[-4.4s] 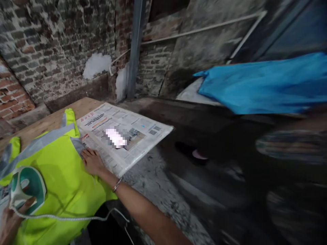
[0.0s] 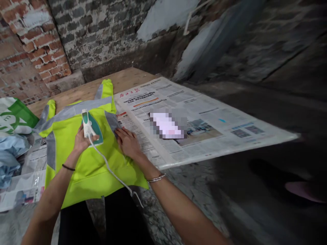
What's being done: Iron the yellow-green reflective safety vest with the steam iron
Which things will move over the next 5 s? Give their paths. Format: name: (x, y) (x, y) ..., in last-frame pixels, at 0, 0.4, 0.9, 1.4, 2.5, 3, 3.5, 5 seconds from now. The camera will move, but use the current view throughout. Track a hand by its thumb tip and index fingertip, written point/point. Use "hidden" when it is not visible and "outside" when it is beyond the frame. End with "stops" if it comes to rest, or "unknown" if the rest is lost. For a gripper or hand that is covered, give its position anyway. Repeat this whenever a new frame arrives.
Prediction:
teal and white steam iron: (91, 128) (63, 146) (61, 144) (61, 156) (94, 126) (103, 146) hidden (60, 131)
left hand: (96, 139)/(90, 132) (68, 152)/(64, 145) (66, 150)/(61, 143) (67, 165)/(61, 156) (102, 131)/(96, 125) (113, 157)/(105, 147) unknown

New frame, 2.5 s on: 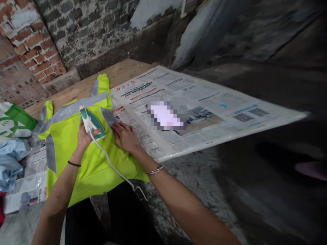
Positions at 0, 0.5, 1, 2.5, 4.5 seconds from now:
teal and white steam iron: (91, 125) (101, 143) hidden (58, 132) (91, 140)
left hand: (100, 129)/(93, 123) (112, 154)/(104, 144) unknown

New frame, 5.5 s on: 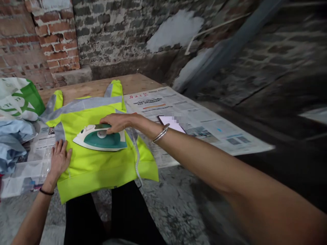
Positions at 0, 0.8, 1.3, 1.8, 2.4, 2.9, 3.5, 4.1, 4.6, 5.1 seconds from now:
teal and white steam iron: (102, 138) (106, 155) (102, 128) (100, 115) (101, 141) (92, 117) (102, 147) (98, 111) (108, 153) (93, 117)
left hand: (69, 150)/(66, 142) (98, 189)/(102, 181) (120, 181)/(121, 172) unknown
right hand: (104, 136)/(100, 129) (99, 155)/(108, 145) (95, 126)/(101, 120) (92, 114)/(100, 111) (93, 140)/(101, 132) (81, 114)/(92, 111) (94, 146)/(102, 137) (90, 109)/(98, 107) (100, 152)/(109, 143) (83, 113)/(94, 110)

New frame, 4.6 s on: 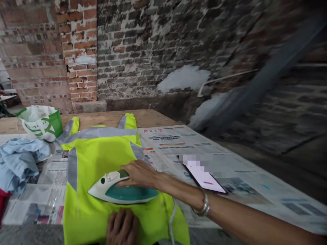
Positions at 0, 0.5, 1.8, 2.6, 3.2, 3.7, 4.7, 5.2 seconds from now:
teal and white steam iron: (123, 189) (108, 144) (104, 151) (115, 141) (125, 179) (117, 152) (110, 170) (104, 152)
left hand: (137, 235)/(136, 218) (140, 239)/(140, 221) (135, 237)/(136, 215) (135, 235)/(136, 213) (130, 232)/(135, 215) (133, 235)/(137, 218) (134, 235)/(137, 218) (134, 238)/(138, 218)
right hand: (115, 185)/(125, 177) (100, 138)/(109, 137) (93, 143)/(103, 141) (108, 135)/(117, 133) (118, 176)/(129, 172) (109, 148)/(118, 145) (100, 164)/(111, 160) (94, 146)/(105, 143)

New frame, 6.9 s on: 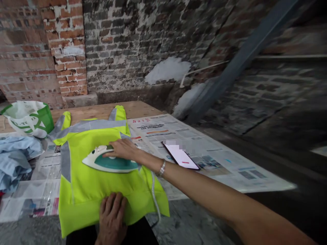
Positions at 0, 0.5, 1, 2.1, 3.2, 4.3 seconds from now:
teal and white steam iron: (111, 159) (104, 138) (108, 170) (109, 163) (116, 170) (109, 173)
right hand: (102, 155)/(111, 150) (95, 131)/(105, 129) (100, 164)/(109, 158) (102, 159)/(109, 154) (108, 166)/(117, 159) (101, 169)/(110, 162)

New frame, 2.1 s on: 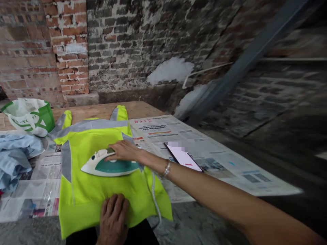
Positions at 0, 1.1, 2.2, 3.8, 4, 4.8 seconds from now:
teal and white steam iron: (111, 163) (118, 170) (110, 173) (112, 140) (113, 146) (113, 145)
right hand: (104, 159)/(111, 153) (110, 166)/(119, 160) (103, 169)/(111, 162) (105, 127)/(110, 131) (107, 133)/(112, 139) (107, 133)/(112, 141)

